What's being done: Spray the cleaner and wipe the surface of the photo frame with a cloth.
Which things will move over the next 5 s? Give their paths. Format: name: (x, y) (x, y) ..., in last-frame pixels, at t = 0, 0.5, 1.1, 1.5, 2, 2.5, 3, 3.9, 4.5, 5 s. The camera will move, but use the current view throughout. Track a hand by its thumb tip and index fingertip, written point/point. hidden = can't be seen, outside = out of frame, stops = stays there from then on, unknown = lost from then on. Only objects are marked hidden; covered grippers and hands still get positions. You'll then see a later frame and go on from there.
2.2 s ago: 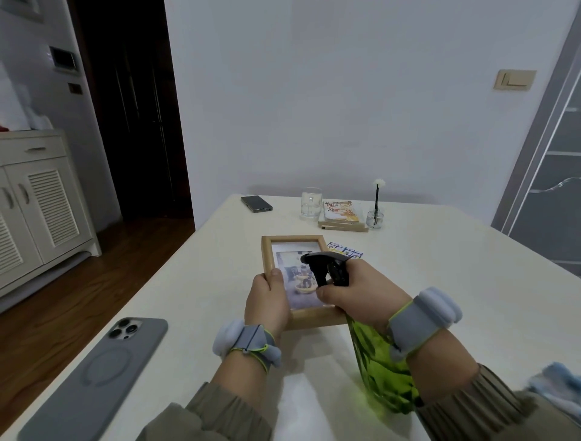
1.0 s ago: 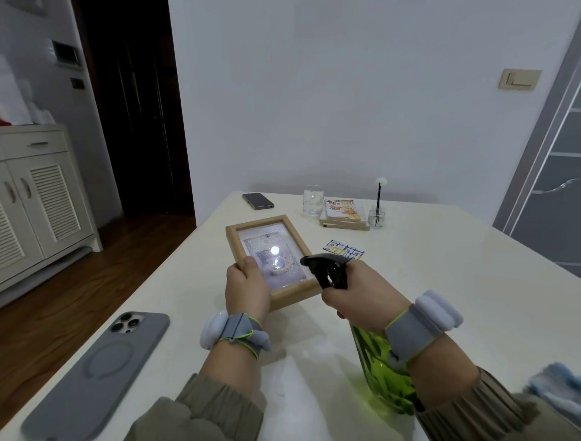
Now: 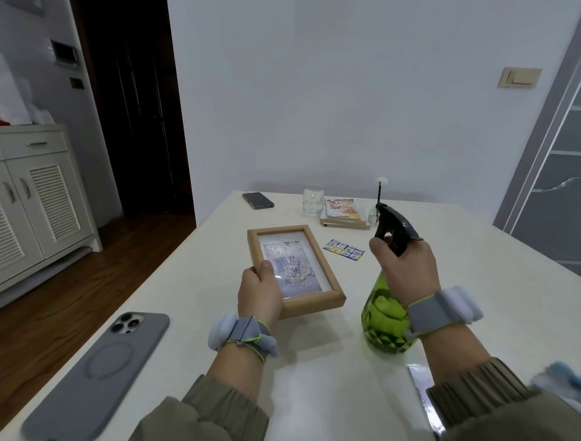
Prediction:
wooden photo frame: (293, 268) (307, 274) (328, 296) (369, 336) (497, 420) (475, 411) (456, 406) (439, 395) (444, 402) (448, 401)
green spray bottle: (391, 285) (396, 273) (404, 272) (410, 274) stops
blue and white cloth: (562, 383) (562, 383) (562, 383) (562, 383) (487, 361) (479, 334) (424, 332) (420, 370) (377, 336) (407, 324)
left hand: (259, 259)/(264, 270) (274, 261)/(277, 272) (293, 278)/(294, 290) (327, 314)/(324, 322) (441, 375)/(425, 384) (426, 371)/(409, 382) (403, 368)/(395, 385) (383, 357)/(377, 368) (386, 365)/(387, 374) (384, 355)/(392, 378)
right hand: (372, 238)/(376, 249) (378, 246)/(396, 243) (383, 280)/(413, 281) (412, 321)/(425, 303) outside outside (514, 311)/(503, 321) (504, 435)/(451, 407) (430, 377)/(395, 343) (476, 358)/(454, 359)

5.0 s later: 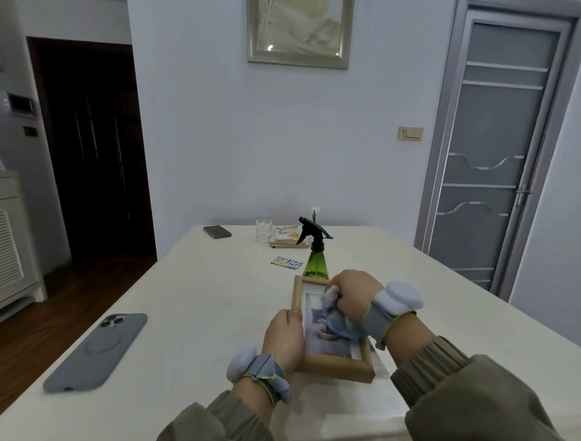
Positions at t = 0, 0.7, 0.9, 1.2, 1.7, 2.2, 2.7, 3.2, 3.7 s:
wooden photo frame: (329, 326) (315, 322) (314, 327) (323, 324) (321, 319) (319, 326) (312, 321) (325, 326) (302, 313)
blue and white cloth: (340, 318) (334, 351) (350, 358) (311, 329) (317, 308) (300, 321) (342, 343) (299, 304) (330, 340)
left hand: (292, 304)/(300, 321) (278, 300)/(287, 314) (277, 303)/(285, 316) (288, 312)/(298, 323) (281, 297)/(293, 317) (282, 313)/(290, 319) (274, 302)/(282, 314) (283, 303)/(293, 318) (263, 294)/(275, 308)
right hand: (341, 298)/(333, 304) (320, 336)/(315, 331) (333, 346)/(328, 342) (303, 306)/(294, 303) (322, 293)/(315, 286) (296, 302)/(289, 286) (329, 325)/(314, 324) (305, 295)/(287, 291) (325, 325)/(308, 334)

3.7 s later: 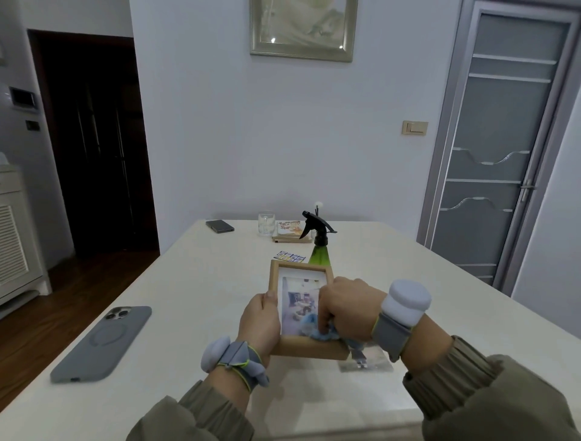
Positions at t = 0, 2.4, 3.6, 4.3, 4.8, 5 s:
wooden photo frame: (306, 306) (330, 319) (259, 283) (262, 282) (259, 283) (258, 283)
blue and white cloth: (334, 334) (416, 338) stops
left hand: (267, 288)/(279, 302) (291, 299)/(298, 308) (227, 273)/(234, 279) (238, 269)/(261, 278) (228, 268)/(265, 282) (230, 276)/(260, 285)
right hand: (329, 319)/(312, 327) (397, 310)/(393, 306) (275, 265)/(274, 280) (281, 270)/(272, 281) (278, 270)/(269, 282) (277, 270)/(267, 283)

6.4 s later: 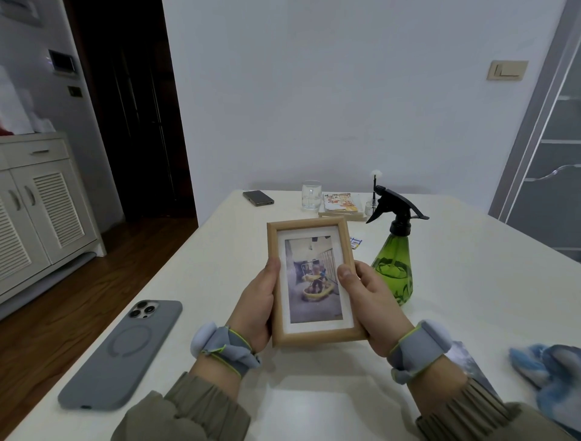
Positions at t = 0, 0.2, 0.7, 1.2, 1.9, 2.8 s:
left hand: (279, 257)/(307, 271) (280, 257)/(301, 265) (283, 264)/(296, 267) (281, 261)/(296, 269) (279, 260)/(293, 267) (261, 250)/(267, 262)
right hand: (335, 262)/(328, 266) (336, 267)/(328, 267) (336, 274)/(326, 267) (330, 279)/(326, 268) (331, 274)/(324, 273) (333, 271)/(326, 264)

